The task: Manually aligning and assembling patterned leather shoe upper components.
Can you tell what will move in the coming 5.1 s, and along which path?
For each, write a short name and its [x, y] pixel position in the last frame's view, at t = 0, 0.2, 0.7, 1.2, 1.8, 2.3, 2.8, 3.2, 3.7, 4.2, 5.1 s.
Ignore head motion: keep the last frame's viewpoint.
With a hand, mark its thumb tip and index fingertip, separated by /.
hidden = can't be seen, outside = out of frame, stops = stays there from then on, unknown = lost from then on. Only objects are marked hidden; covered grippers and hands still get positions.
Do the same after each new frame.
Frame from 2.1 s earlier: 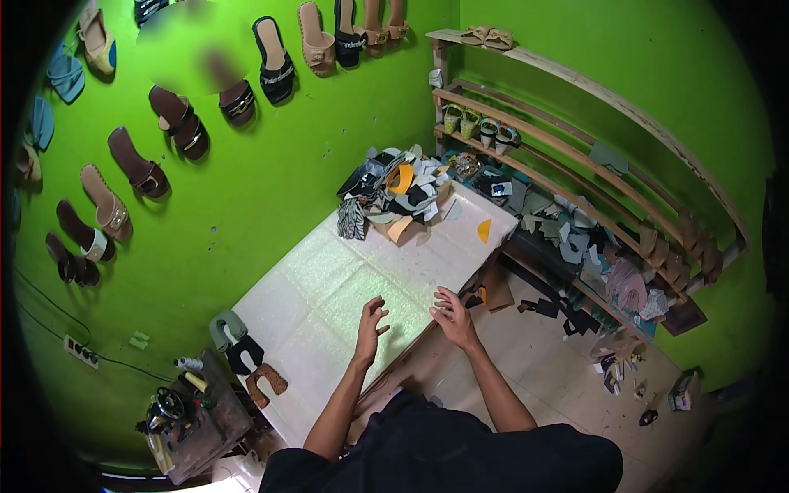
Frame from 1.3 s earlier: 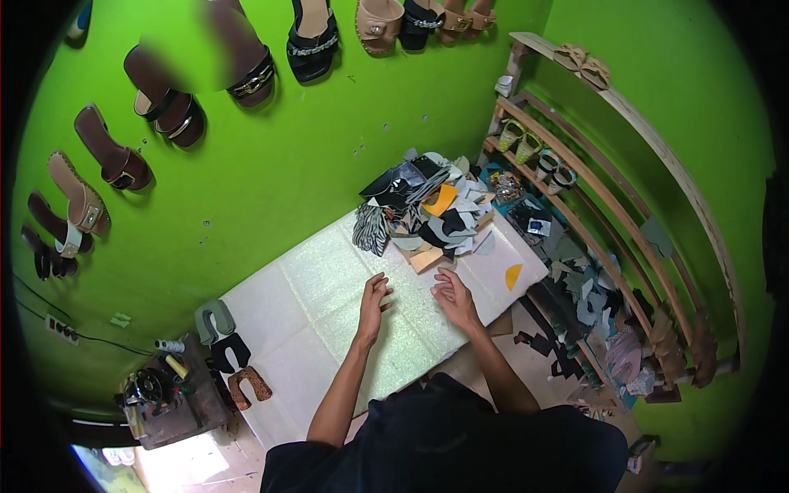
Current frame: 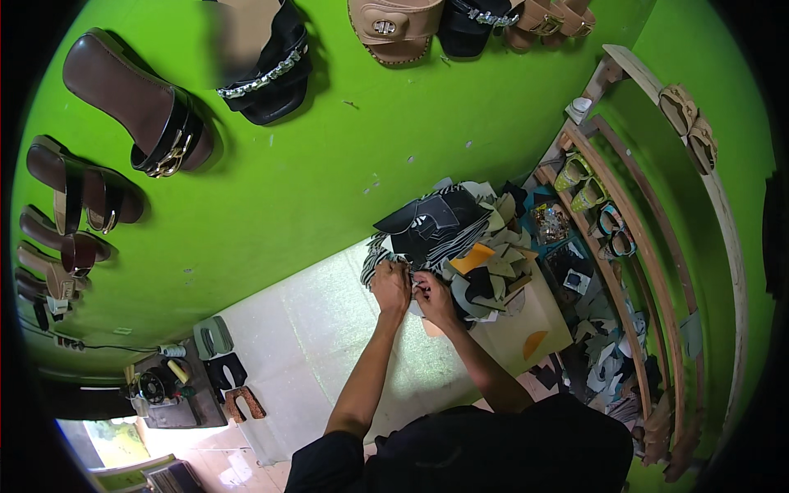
leopard-print U-shaped shoe upper: hidden [415, 285] [413, 290] [408, 330] [338, 372] [291, 448] [262, 453] [243, 434] [236, 418] [246, 414] [245, 387]
left hand: [407, 273]/[403, 267] [405, 272]/[402, 272] [408, 316]/[409, 311] [376, 350]/[354, 328] [337, 402]/[334, 393] [290, 464]/[277, 454] [274, 475]/[261, 464] [252, 458]/[240, 445] [240, 439]/[229, 426] [243, 430]/[238, 416] [242, 404]/[237, 391]
right hand: [416, 290]/[418, 275] [418, 291]/[420, 276] [424, 290]/[418, 287] [417, 337]/[409, 328] [368, 389]/[364, 373] [320, 457]/[299, 445] [294, 460]/[267, 447] [270, 443]/[248, 427] [260, 433]/[242, 415] [266, 435]/[255, 415] [262, 405]/[253, 385]

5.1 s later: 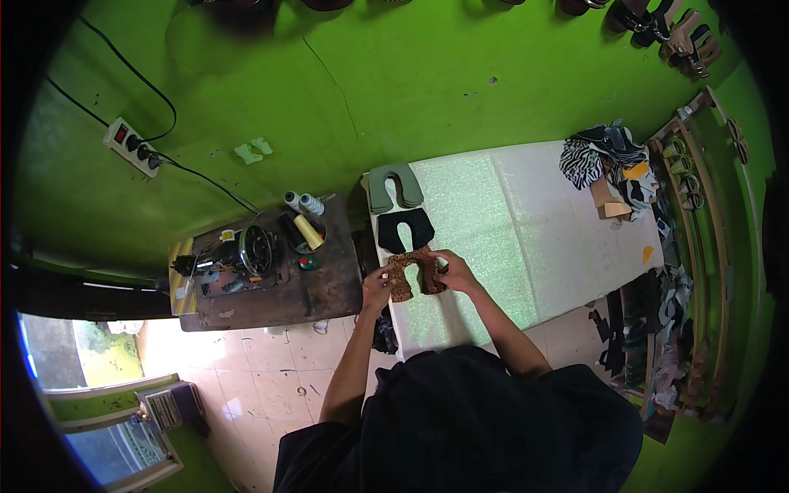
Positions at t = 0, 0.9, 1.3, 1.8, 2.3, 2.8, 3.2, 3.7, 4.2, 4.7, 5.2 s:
left hand: [393, 282]/[392, 264] [398, 291]/[395, 269] [401, 295]/[397, 269] [403, 291]/[396, 266] [377, 277]/[370, 261] [421, 274]/[425, 261] [520, 285]/[520, 270] [600, 286]/[594, 271] [617, 236]/[609, 225] [608, 201]/[600, 195] [597, 174]/[589, 174]
right hand: [434, 278]/[429, 253] [436, 285]/[430, 262] [431, 290]/[425, 264] [435, 285]/[425, 262] [449, 270]/[458, 246] [500, 293]/[508, 276] [569, 310]/[575, 294] [622, 309]/[627, 295] [635, 265]/[638, 253] [629, 219]/[630, 209] [606, 185]/[605, 177]

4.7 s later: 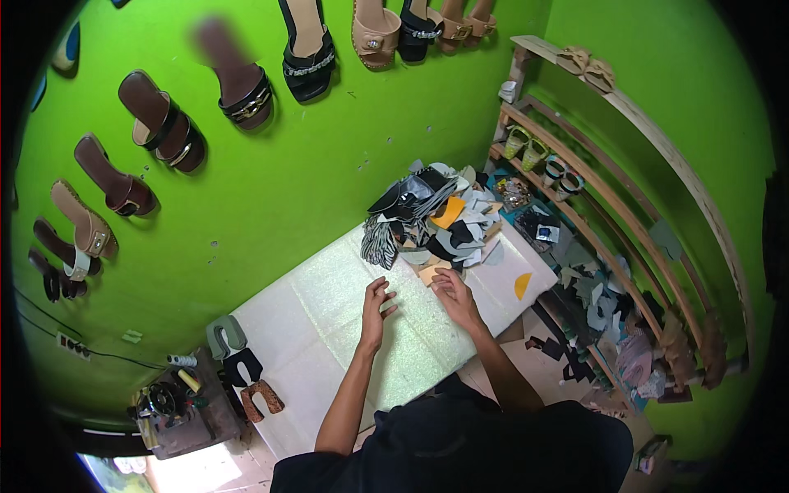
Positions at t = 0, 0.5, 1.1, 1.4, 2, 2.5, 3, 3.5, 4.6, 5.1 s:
leopard-print U-shaped shoe upper: hidden hidden hidden [395, 250] [411, 250] [418, 257] [412, 265] [398, 295] [306, 437] [269, 441]
left hand: [381, 289]/[385, 280] [386, 252]/[388, 251] [383, 253]/[389, 256] [386, 249]/[399, 256] [400, 278]/[382, 259] [398, 270]/[393, 260] [407, 272]/[403, 272] [399, 309]/[392, 306] [321, 462]/[305, 451] [291, 466]/[271, 452]
right hand: [434, 288]/[438, 272] [408, 254]/[409, 244] [402, 249]/[403, 246] [403, 262]/[404, 258] [430, 238]/[422, 238] [438, 245]/[432, 245] [438, 245]/[433, 235] [407, 289]/[404, 285] [343, 438]/[317, 428] [305, 450]/[276, 434]

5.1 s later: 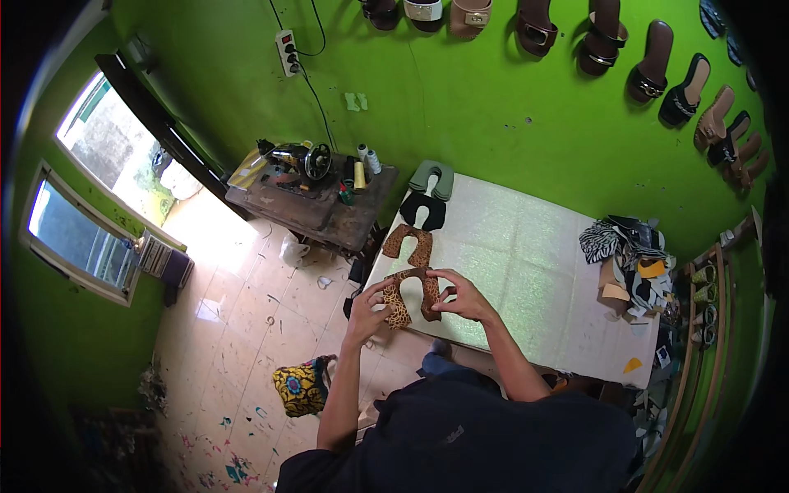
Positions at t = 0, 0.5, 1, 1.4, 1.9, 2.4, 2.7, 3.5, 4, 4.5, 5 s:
leopard-print U-shaped shoe upper: [411, 274] [405, 243] [405, 234] [408, 241] [416, 235] [417, 241] [416, 240] [416, 241] [415, 241] [418, 234] [418, 234]
left hand: [394, 309]/[392, 283] [384, 276]/[386, 254] [376, 256]/[385, 235] [380, 258]/[391, 241] [391, 252]/[400, 235] [392, 256]/[401, 240] [390, 255]/[399, 240] [393, 263]/[405, 242] [392, 256]/[413, 241] [387, 249]/[401, 229] [391, 217]/[404, 213]
right hand: [434, 310]/[428, 275] [423, 278]/[420, 242] [412, 268]/[419, 237] [410, 271]/[421, 246] [421, 262]/[429, 239] [420, 268]/[429, 248] [423, 267]/[431, 249] [420, 273]/[422, 246] [419, 274]/[420, 240] [420, 255]/[437, 233] [431, 255]/[449, 245]

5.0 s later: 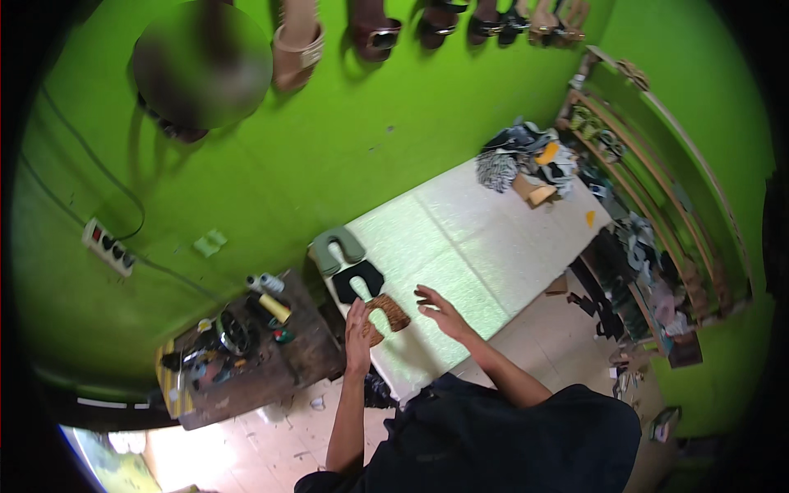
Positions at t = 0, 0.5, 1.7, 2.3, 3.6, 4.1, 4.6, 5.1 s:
leopard-print U-shaped shoe upper: hidden hidden hidden hidden hidden [563, 143] [580, 133] [570, 177]
left hand: [361, 316]/[360, 301] [453, 299]/[448, 284] [573, 200]/[566, 196] [555, 181]/[549, 181] [560, 164]/[555, 165] [562, 163]/[559, 164] [572, 158]/[561, 152] [568, 178]/[565, 181]
right hand: [422, 310]/[420, 287] [508, 298]/[508, 278] [598, 224]/[597, 211] [584, 191]/[583, 182] [554, 154]/[553, 153] [566, 149]/[568, 148] [584, 134]/[583, 127] [576, 180]/[567, 166]

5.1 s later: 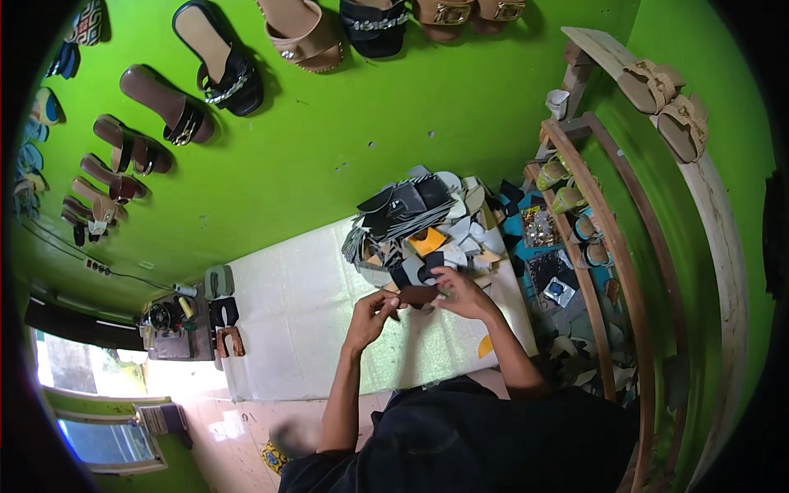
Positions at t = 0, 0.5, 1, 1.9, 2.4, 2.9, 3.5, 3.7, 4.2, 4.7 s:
leopard-print U-shaped shoe upper: [418, 295] [346, 347] [264, 392] [210, 371] [213, 352] [221, 345] [233, 331] stops
left hand: [399, 301]/[401, 301] [339, 355]/[340, 349] [262, 410]/[252, 396] [217, 394]/[212, 383] [216, 377]/[212, 363] [218, 366]/[216, 350] [229, 349]/[228, 334] [234, 347]/[232, 332] [238, 348]/[234, 332] [232, 351]/[231, 335]
right hand: [434, 301]/[434, 271] [351, 351]/[352, 345] [270, 386]/[268, 381] [230, 379]/[217, 368] [233, 367]/[217, 348] [236, 364]/[227, 343] [244, 353]/[238, 331] [246, 349]/[241, 328] stops

